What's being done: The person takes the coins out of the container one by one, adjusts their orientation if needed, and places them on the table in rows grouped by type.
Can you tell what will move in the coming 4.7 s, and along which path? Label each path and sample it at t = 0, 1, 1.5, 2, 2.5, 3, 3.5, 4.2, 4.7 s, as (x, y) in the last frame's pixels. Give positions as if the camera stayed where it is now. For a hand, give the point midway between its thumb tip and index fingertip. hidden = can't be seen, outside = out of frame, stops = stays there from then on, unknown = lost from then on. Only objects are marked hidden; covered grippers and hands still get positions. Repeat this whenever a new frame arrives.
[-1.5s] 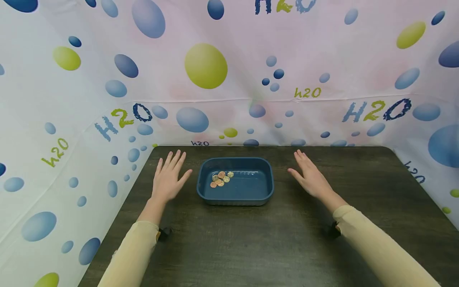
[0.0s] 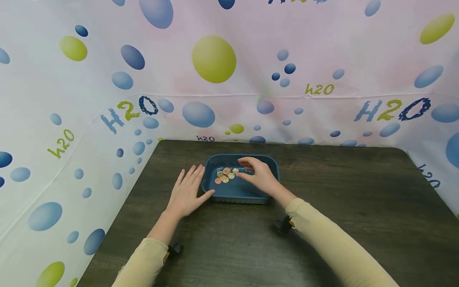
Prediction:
gold coin: (220, 174) hidden hidden hidden hidden (221, 176) (221, 173) (227, 167) (250, 160)
right hand: (237, 169) (218, 171) (217, 174) (216, 178) (217, 179) (219, 176) (220, 172) (228, 163) (251, 157)

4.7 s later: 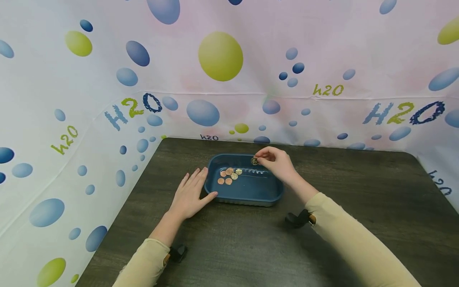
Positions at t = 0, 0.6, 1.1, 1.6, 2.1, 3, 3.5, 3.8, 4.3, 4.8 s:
gold coin: (255, 161) (285, 162) (293, 175) (294, 180) stops
right hand: (256, 158) (287, 159) (295, 171) (296, 176) (297, 176) (270, 158) (251, 160) (239, 161) (229, 171) (225, 178)

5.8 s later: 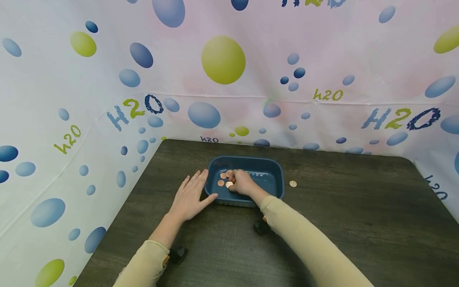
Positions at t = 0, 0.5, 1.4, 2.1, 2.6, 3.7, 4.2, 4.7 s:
copper coin: (229, 184) (227, 182) (223, 178) (252, 169) (281, 176) (294, 195) stops
right hand: (228, 185) (226, 185) (223, 177) (253, 169) (283, 176) (295, 194) stops

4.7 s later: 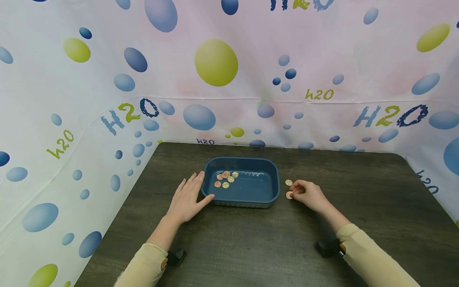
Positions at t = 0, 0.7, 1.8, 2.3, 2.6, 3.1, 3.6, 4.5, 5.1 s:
right hand: (290, 193) (290, 191) (251, 174) (229, 175) (224, 178) (223, 185) (223, 186) (225, 188) (225, 191)

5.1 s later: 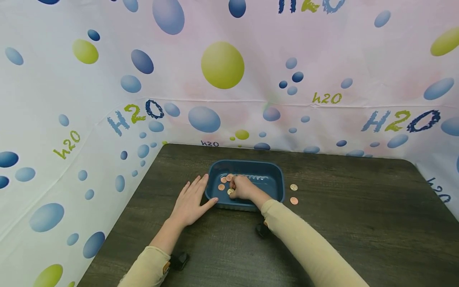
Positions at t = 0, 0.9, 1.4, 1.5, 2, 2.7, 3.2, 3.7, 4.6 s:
gold coin: (231, 191) (228, 187) (233, 183) (235, 181) (269, 172) (304, 182) (307, 188) stops
right hand: (229, 194) (228, 190) (232, 188) (235, 186) (269, 173) (303, 181) (306, 186) stops

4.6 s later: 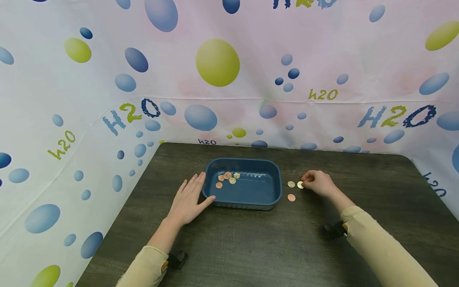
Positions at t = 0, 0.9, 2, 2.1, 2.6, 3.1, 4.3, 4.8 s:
right hand: (302, 184) (285, 166) (228, 173) (225, 175) (217, 183) (217, 185) stops

